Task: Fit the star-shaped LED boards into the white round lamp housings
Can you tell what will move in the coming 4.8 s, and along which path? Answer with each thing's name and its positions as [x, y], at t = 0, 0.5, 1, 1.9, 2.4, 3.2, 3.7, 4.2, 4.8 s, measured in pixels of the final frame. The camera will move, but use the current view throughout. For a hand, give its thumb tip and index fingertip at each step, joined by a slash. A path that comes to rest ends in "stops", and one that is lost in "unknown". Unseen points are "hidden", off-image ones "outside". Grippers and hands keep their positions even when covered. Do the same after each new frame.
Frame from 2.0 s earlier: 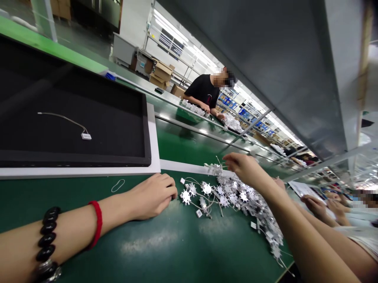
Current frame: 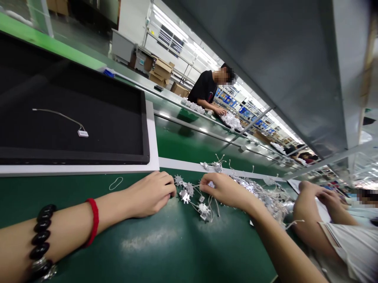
star-shaped LED board with wire: [188, 189] [193, 178] [197, 172] [169, 179] [169, 177] [170, 178] [173, 173] [173, 178] [174, 183]
left hand: [167, 193]/[172, 198] [168, 193]/[172, 199] [170, 184]/[175, 187] [177, 184]/[177, 175] [179, 183]/[179, 174] [174, 185]/[183, 165] [179, 182]/[182, 161] [177, 182]/[184, 176] [171, 185]/[181, 179]
right hand: [202, 187]/[202, 191] [202, 174]/[201, 176] [208, 160]/[207, 157] [200, 165]/[199, 160] [199, 163]/[196, 164] [182, 179]/[181, 169] [181, 176]/[180, 165] [183, 169]/[179, 173] [185, 167]/[186, 172]

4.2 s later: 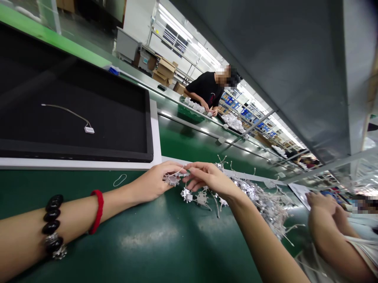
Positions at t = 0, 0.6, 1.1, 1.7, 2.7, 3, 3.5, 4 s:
star-shaped LED board with wire: [176, 177] [178, 181] [177, 183] [183, 170] [191, 167] [192, 173] stops
left hand: [180, 181]/[187, 175] [173, 183]/[183, 178] [172, 186]/[184, 180] [176, 174]/[181, 158] [176, 174]/[181, 168] [176, 175]/[182, 170] [176, 176]/[181, 174] [176, 176]/[181, 177]
right hand: [186, 169]/[181, 172] [189, 166]/[189, 171] [190, 166]/[187, 171] [207, 154]/[202, 156] [213, 150]/[209, 150] [210, 153]/[209, 156] [219, 171]/[211, 165] [231, 159]/[227, 158]

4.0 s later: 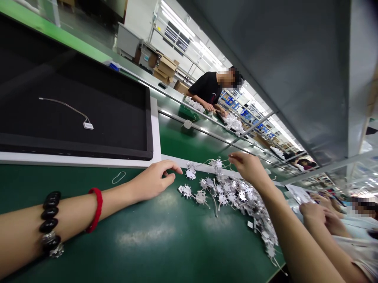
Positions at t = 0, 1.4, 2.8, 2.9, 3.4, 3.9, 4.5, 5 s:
white round lamp housing: [187, 124] [187, 124] [187, 124] [187, 124] [158, 107] [163, 111] [173, 211] [177, 212]
left hand: [176, 175]/[180, 175] [175, 176]/[180, 177] [174, 177]/[179, 180] [175, 177]/[179, 181] [175, 188]/[182, 193] [174, 189]/[185, 184] [185, 203]/[189, 188] [189, 203]/[190, 188]
right hand: [231, 159]/[227, 158] [188, 164]/[189, 162] [197, 154]/[197, 154] [192, 147]/[192, 147] [163, 113]/[166, 113] [173, 102]/[175, 109] [196, 152]/[201, 163] [203, 167]/[204, 163]

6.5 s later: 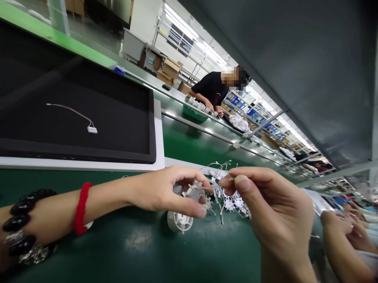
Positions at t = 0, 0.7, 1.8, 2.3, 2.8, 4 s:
star-shaped LED board with wire: [196, 193] [190, 170] [201, 191] [207, 197] [214, 191] [207, 180]
left hand: [209, 220]/[210, 199] [204, 191]/[201, 172] [183, 189]/[207, 178] [192, 196]/[226, 179] [212, 217]/[234, 181] [206, 176]/[203, 185]
right hand: [230, 177]/[227, 178] [213, 203]/[206, 203] [195, 197]/[208, 184] [209, 184]/[208, 177] [217, 186]/[218, 172] [207, 186]/[202, 186]

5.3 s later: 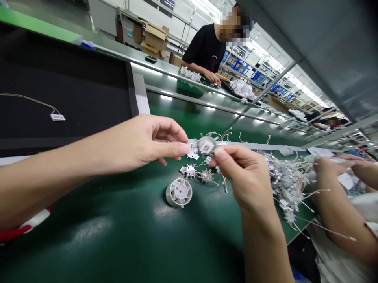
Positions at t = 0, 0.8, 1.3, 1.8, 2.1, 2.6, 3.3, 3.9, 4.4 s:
white round lamp housing: [179, 193] [179, 193] [179, 193] [186, 187] [176, 191] [147, 194] [143, 196] [138, 201] [138, 201]
star-shaped LED board with wire: [206, 146] [218, 144] [183, 186] [189, 161] [183, 168] [172, 185] [170, 184] [145, 190] [140, 199]
left hand: [191, 150]/[186, 151] [176, 224]/[189, 202] [166, 214]/[175, 205] [174, 211]/[183, 196] [166, 199]/[167, 196] [149, 194]/[151, 190] [148, 200]/[156, 200] [144, 168]/[159, 168] [146, 191]/[151, 189]
right hand: [210, 150]/[208, 160] [221, 147]/[219, 156] [188, 185]/[187, 185] [195, 159]/[192, 164] [190, 166]/[189, 171] [178, 180]/[178, 188] [175, 178]/[174, 185] [146, 186]/[158, 198] [142, 196]/[158, 205]

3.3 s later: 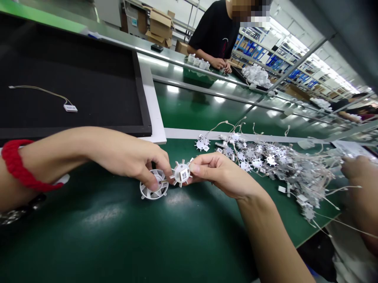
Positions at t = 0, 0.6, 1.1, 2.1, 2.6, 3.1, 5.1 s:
star-shaped LED board with wire: [181, 173] [156, 179] [151, 187] [152, 186] [153, 184] [154, 182] [158, 154]
left hand: [159, 188]/[166, 189] [154, 157]/[169, 157] [157, 179]/[161, 177] [150, 188]/[162, 175] [149, 191]/[164, 181] [150, 188]/[165, 184] unknown
right hand: [186, 167]/[185, 174] [157, 174]/[169, 187] [153, 184]/[169, 193] [155, 182]/[178, 191] [159, 177]/[178, 191] [160, 177]/[176, 189] [179, 162]/[181, 173]

